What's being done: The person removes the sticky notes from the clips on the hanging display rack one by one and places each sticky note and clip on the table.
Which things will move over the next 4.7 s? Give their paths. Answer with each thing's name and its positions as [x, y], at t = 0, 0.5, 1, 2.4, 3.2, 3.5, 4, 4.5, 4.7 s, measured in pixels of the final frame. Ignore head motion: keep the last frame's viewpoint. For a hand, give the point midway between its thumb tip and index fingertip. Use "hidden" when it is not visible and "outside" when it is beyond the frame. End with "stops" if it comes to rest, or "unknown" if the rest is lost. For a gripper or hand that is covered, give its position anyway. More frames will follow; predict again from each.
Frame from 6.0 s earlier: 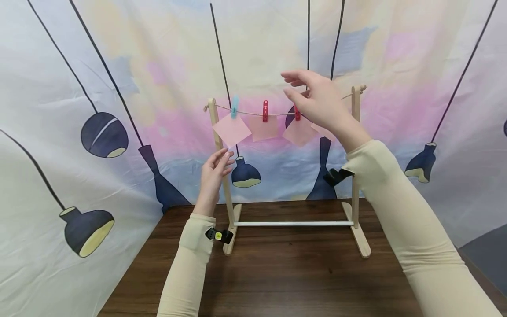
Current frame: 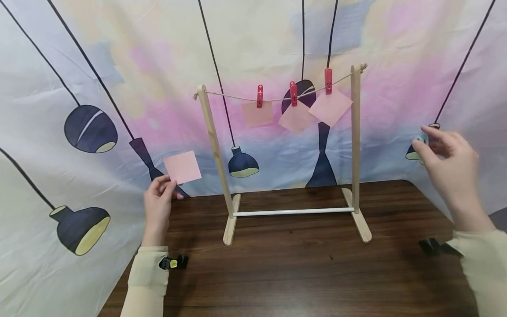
pink sticky note: [183, 167] [183, 187] [188, 195] [208, 223] [211, 227] [210, 228] [212, 229] stops
light blue clothespin: [422, 141] [421, 173] [410, 188] [384, 221] [373, 221] stops
left hand: [167, 180] [167, 197] [173, 204] [191, 229] [194, 233] stops
right hand: [412, 133] [416, 168] [406, 183] [380, 217] [372, 220] stops

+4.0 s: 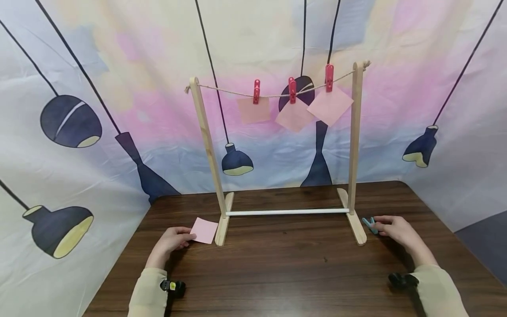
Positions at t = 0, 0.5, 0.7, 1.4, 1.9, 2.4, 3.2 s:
left hand: [186, 235] [187, 234] [187, 235] [182, 222] [183, 192] [204, 165] [218, 134]
right hand: [368, 221] [370, 220] [370, 220] [377, 217] [395, 181] [384, 140] [317, 89]

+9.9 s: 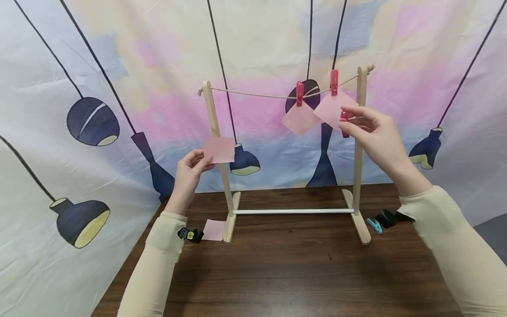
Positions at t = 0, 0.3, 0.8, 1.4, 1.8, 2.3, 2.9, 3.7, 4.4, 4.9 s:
pink sticky note: [219, 150] [207, 158] [186, 168] [169, 184] [172, 196] [178, 209] [185, 216] [185, 225] stops
red clothespin: [345, 122] [363, 127] [384, 148] [409, 167] [420, 171] [406, 190] [403, 206] [393, 215] [386, 216] [385, 216]
left hand: [205, 155] [189, 161] [170, 172] [152, 188] [156, 200] [160, 213] [170, 222] [169, 231] [166, 233] [165, 232]
right hand: [335, 115] [353, 122] [375, 140] [401, 158] [413, 169] [400, 190] [397, 207] [389, 215] [384, 216] [383, 215]

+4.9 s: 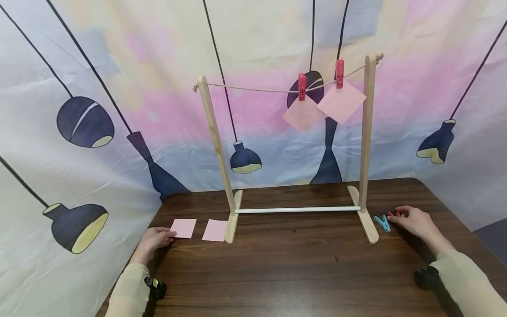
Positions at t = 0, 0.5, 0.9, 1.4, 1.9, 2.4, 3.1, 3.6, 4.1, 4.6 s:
left hand: [165, 233] [166, 233] [164, 234] [161, 232] [163, 225] [171, 210] [182, 182] [200, 169] [216, 157] [228, 141]
right hand: [391, 213] [393, 214] [393, 213] [394, 213] [399, 209] [399, 191] [396, 169] [405, 154] [406, 138] [387, 110]

